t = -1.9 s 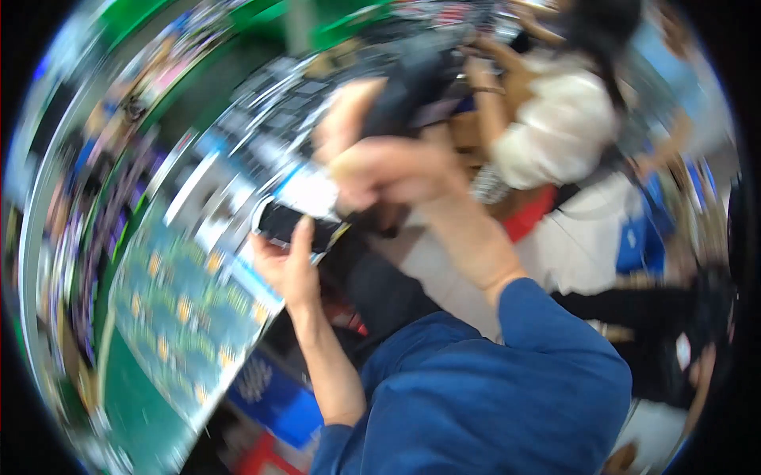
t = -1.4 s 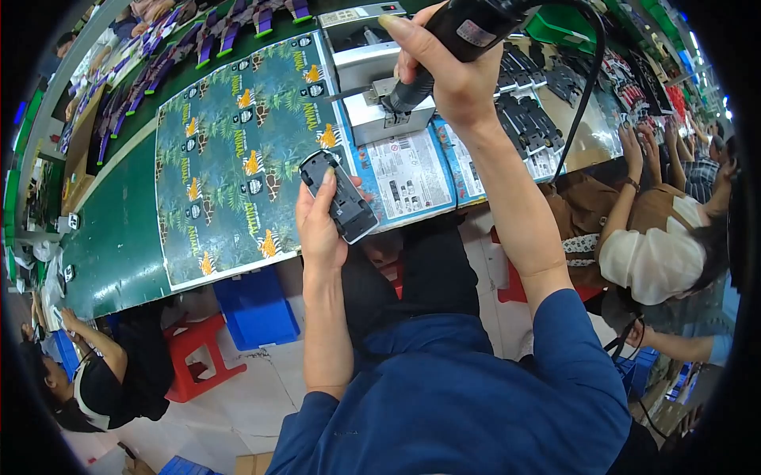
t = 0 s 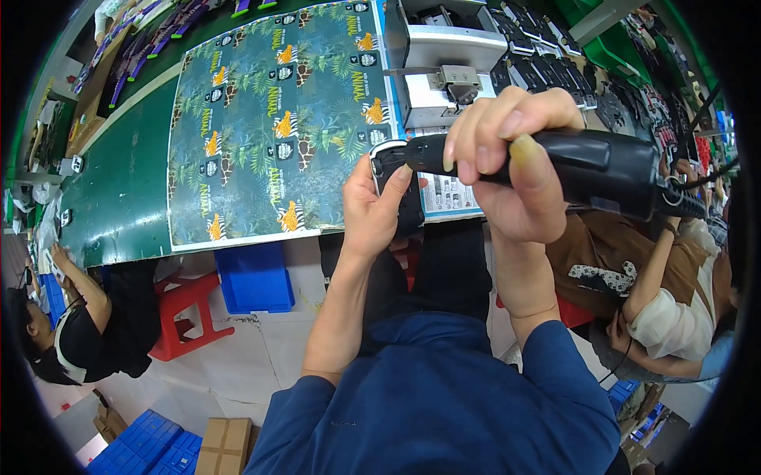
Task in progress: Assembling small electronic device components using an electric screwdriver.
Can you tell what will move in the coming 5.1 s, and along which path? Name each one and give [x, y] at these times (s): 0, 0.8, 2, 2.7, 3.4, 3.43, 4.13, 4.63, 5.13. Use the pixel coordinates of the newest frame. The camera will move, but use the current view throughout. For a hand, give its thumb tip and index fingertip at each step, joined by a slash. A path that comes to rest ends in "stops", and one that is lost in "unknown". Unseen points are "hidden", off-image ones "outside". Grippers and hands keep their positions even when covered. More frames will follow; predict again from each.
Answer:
black electric screwdriver: [547, 164] [527, 145] [570, 144] [522, 182] [561, 194] [564, 194] [544, 104] [564, 115] [609, 235]
white toy car with black underside: [397, 188] [399, 202] [416, 221] [392, 220] [422, 215] [428, 219] [476, 180] [498, 200] [521, 439]
left hand: [407, 168]/[408, 157] [413, 170]/[416, 159] [388, 176]/[361, 124] [377, 172]/[369, 131] [390, 170]/[394, 130] [388, 170]/[392, 131] [453, 160]/[464, 122] [439, 230]/[449, 207] [325, 145]/[378, 134]
right hand: [506, 160]/[511, 122] [444, 168]/[470, 139] [575, 99]/[554, 104] [438, 178]/[468, 169] [501, 224]/[512, 177] [507, 222]/[519, 172] [488, 87]/[493, 77] [496, 110]/[497, 97] [669, 239]/[650, 204]

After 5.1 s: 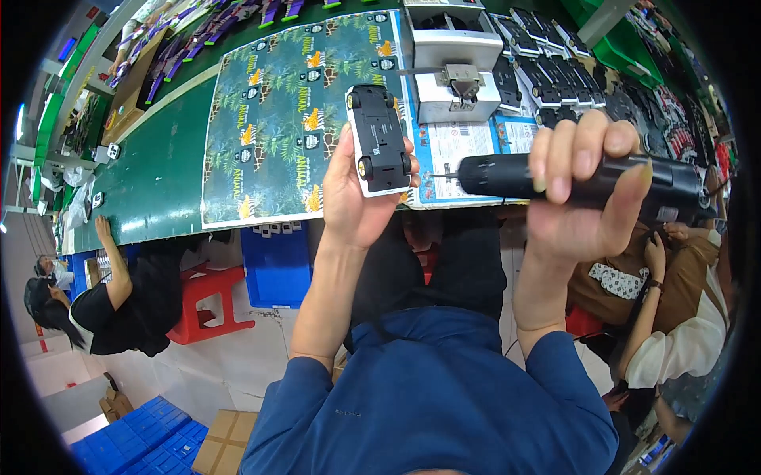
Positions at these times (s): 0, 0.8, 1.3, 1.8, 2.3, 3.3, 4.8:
black electric screwdriver: [583, 182] [559, 225] [521, 164] [563, 162] [536, 153] [567, 212] [669, 250]
white toy car with black underside: [378, 139] [412, 147] [382, 146] [230, 116] [167, 147] stops
left hand: [345, 131]/[389, 122] [384, 135]/[421, 136] [370, 134]/[410, 138] [233, 136]/[228, 105] [330, 355]/[333, 352] unknown
right hand: [647, 180]/[617, 147] [516, 306]/[521, 244] [512, 231]/[505, 185] [558, 181]/[549, 164] [522, 179]/[514, 162] [549, 245]/[544, 218] [650, 312]/[652, 263]

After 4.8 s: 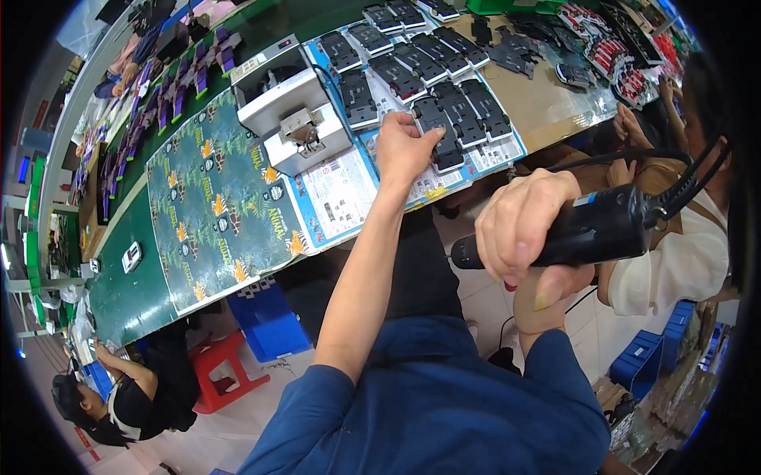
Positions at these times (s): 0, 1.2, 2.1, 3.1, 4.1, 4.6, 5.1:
black electric screwdriver: [559, 232] [252, 97] [269, 164] [288, 97] [278, 203] [275, 195] [280, 205]
white toy car with black underside: [436, 133] [206, 245] [202, 255] [232, 244] [234, 246] [230, 250] [222, 240]
left hand: [442, 133]/[416, 128] [294, 201]/[302, 189] [310, 205]/[310, 192] [297, 218]/[288, 185] [294, 215]/[281, 181] [289, 215]/[289, 179] [253, 191]/[282, 174]
right hand: [539, 325]/[531, 260] [212, 106]/[235, 114] [226, 199]/[244, 181] [236, 98]/[256, 92] [242, 206]/[258, 193] [247, 237]/[260, 223] [269, 235]/[274, 212]

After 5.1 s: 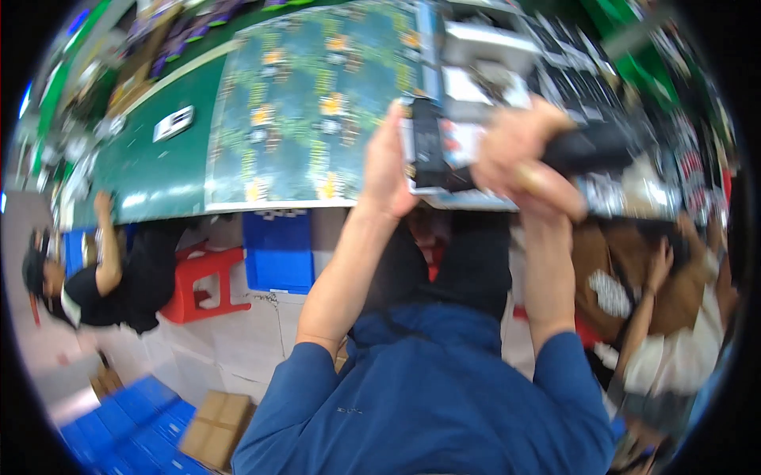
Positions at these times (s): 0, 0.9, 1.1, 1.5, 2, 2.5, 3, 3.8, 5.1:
black electric screwdriver: [553, 157] [581, 191] [610, 220] [678, 278] [687, 291] [676, 274] [604, 72] [600, 118] [580, 112]
white toy car with black underside: [424, 145] [158, 132] [139, 128] hidden hidden hidden hidden hidden hidden
white toy car with black underside: [603, 165] [603, 165] [603, 165] [603, 165] [595, 160] [586, 187] [442, 166] [451, 171] [448, 174]
left hand: [403, 111]/[438, 113] [180, 141]/[176, 114] [250, 117]/[243, 95] [549, 165]/[547, 153] [594, 168]/[574, 132] [586, 195]/[571, 170] [441, 151]/[445, 143] [459, 157]/[458, 145] [450, 153]/[452, 147]
right hand: [523, 177]/[524, 156] [602, 213]/[589, 182] [623, 241]/[616, 209] [663, 324]/[673, 279] [670, 321]/[674, 286] [677, 291]/[674, 262] [569, 37]/[576, 40] [576, 84]/[565, 83] [525, 104]/[532, 99]

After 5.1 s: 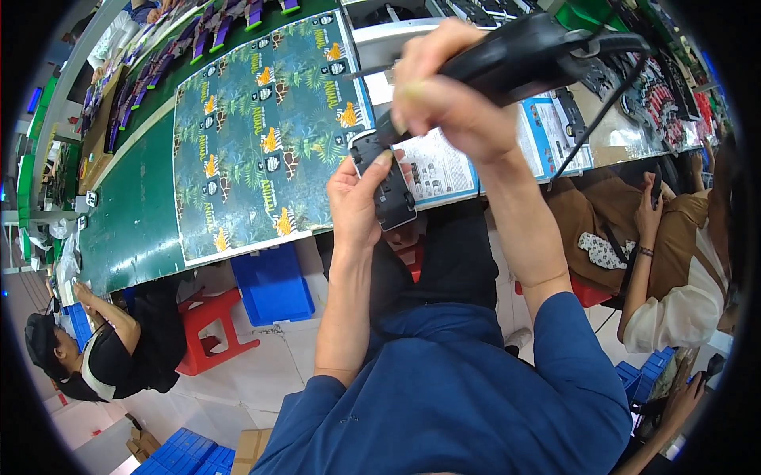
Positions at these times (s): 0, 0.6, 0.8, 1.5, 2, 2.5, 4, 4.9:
black electric screwdriver: [482, 77] [450, 17] [469, 45] [458, 151] [498, 128] [559, 121] [497, 40] [497, 40]
white toy car with black underside: [383, 179] [360, 174] [354, 175] [356, 173] [366, 162] [352, 165] [319, 171] [301, 171]
left hand: [384, 157]/[386, 149] [366, 174]/[353, 138] [374, 182]/[351, 138] [373, 177]/[359, 135] [375, 166]/[373, 125] [343, 146]/[360, 128] [322, 154]/[332, 139] [309, 144]/[313, 138]
right hand: [411, 93]/[420, 84] [373, 11]/[399, 33] [429, 29]/[426, 37] [385, 170]/[404, 155] [408, 189]/[426, 160] [501, 123]/[505, 107] unknown

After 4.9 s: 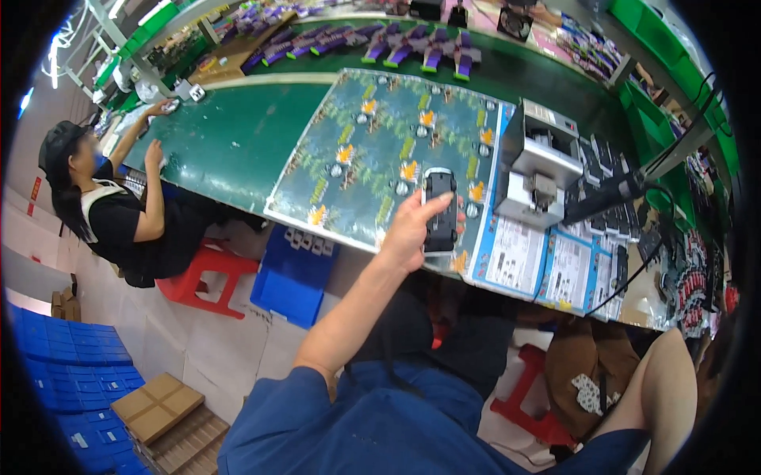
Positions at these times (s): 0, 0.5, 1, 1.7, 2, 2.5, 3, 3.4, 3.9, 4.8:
black electric screwdriver: [604, 198] [604, 198] [604, 198] [604, 198] [610, 194] [665, 302] [659, 367] [686, 334] [625, 190] [618, 213]
white toy car with black underside: [440, 211] [434, 207] [443, 211] [384, 187] [274, 139] hidden hidden hidden hidden hidden
white toy car with black underside: [620, 271] [620, 271] [620, 271] [620, 271] [620, 271] [620, 271] [616, 273] [597, 288] [488, 257] [492, 259]
left hand: [448, 196]/[450, 193] [439, 192]/[443, 190] [454, 200]/[455, 188] [370, 198]/[391, 170] [310, 184]/[306, 153] [579, 269]/[587, 253] [616, 274]/[606, 248] [602, 284]/[600, 269] [489, 240]/[494, 236] [500, 250]/[503, 238]

